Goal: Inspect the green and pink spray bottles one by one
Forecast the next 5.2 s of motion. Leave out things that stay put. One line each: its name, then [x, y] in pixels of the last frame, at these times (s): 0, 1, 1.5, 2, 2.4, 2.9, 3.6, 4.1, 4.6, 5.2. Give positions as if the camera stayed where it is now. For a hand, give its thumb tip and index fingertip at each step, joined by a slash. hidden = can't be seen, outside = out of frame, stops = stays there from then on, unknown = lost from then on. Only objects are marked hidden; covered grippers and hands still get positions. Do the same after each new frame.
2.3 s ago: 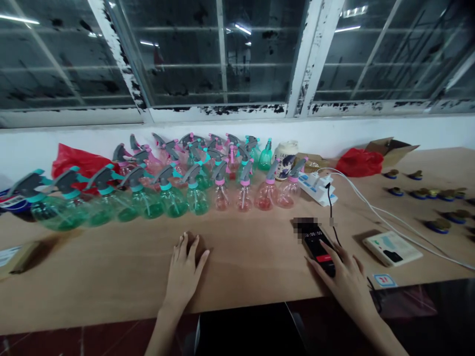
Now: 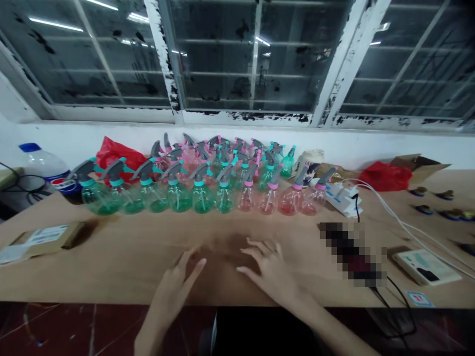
green spray bottle with gray trigger head: [97, 195] [97, 195] [84, 203] [66, 214] [209, 252] [256, 250] stops
left hand: [201, 261]/[198, 246] [94, 218]/[87, 214] unknown
right hand: [242, 268]/[243, 252] [210, 275]/[212, 252] [238, 296]/[229, 275] [240, 287]/[230, 265] [238, 283]/[244, 240] [251, 279]/[256, 237] [276, 266]/[277, 241] [283, 265]/[285, 245] stops

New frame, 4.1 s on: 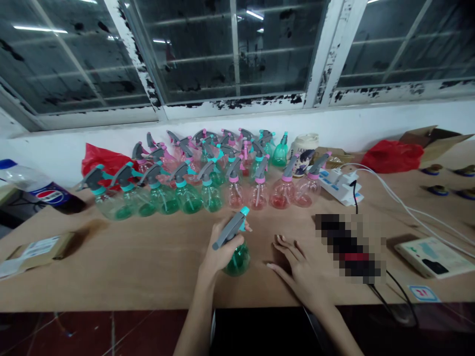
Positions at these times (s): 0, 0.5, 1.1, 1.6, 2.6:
left hand: [240, 239]/[250, 228] [242, 240]/[249, 220] [242, 238]/[249, 227] [242, 235]/[245, 218] [241, 235]/[243, 226]

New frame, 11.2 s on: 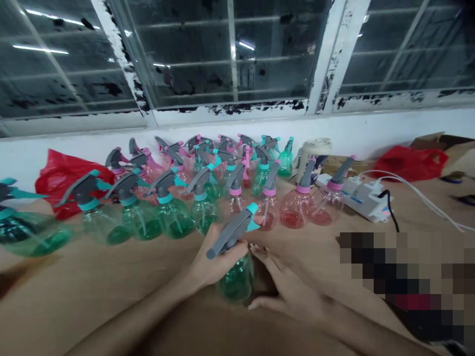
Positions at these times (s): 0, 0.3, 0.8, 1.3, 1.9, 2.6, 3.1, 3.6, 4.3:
green spray bottle with gray trigger head: [208, 279] [235, 269] [237, 269] [238, 269] [236, 268] [235, 268] [236, 264] stops
right hand: [254, 308]/[253, 250] [256, 306]/[251, 251] [255, 298]/[252, 251] [256, 306]/[250, 256] [260, 295]/[253, 259] [261, 291]/[256, 247] stops

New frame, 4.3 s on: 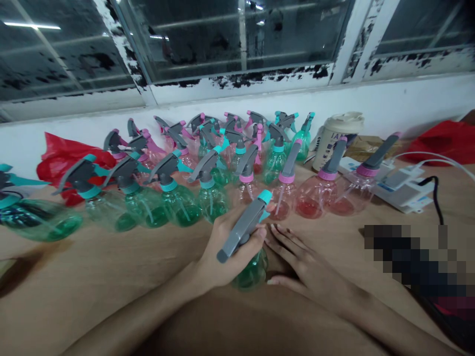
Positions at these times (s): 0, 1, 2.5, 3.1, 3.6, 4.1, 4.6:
green spray bottle with gray trigger head: [247, 260] [246, 263] [46, 258] [74, 227] [73, 224] [68, 214] [68, 214]
green spray bottle with gray trigger head: [108, 208] [108, 208] [108, 208] [108, 208] [106, 219] [90, 242] outside
left hand: [263, 229]/[266, 231] [272, 245]/[264, 215] [28, 246]/[23, 242] [56, 216]/[56, 209] [58, 211]/[54, 205] outside/[10, 261] [77, 353]/[85, 281]
right hand: [272, 280]/[266, 237] [273, 281]/[268, 236] [97, 282]/[114, 259] [74, 237]/[101, 194] [83, 222]/[111, 195] [54, 253]/[88, 227] outside/[118, 310]

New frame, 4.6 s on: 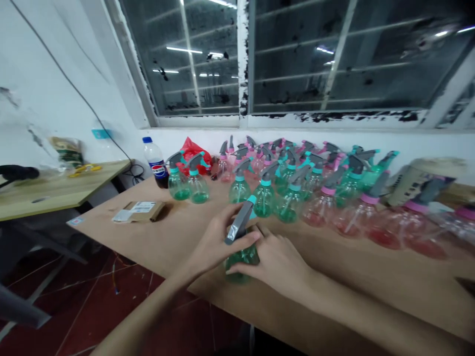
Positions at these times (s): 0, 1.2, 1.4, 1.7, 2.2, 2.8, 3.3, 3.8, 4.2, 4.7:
green spray bottle with gray trigger head: [240, 256] [349, 240] [350, 239] [346, 240] [341, 241] stops
left hand: [258, 234]/[253, 206] [357, 220]/[361, 222] [358, 220]/[358, 221] unknown
right hand: [230, 267]/[244, 236] [360, 270]/[354, 246] [349, 259]/[341, 238] [347, 258]/[340, 236] [347, 259]/[340, 238] stops

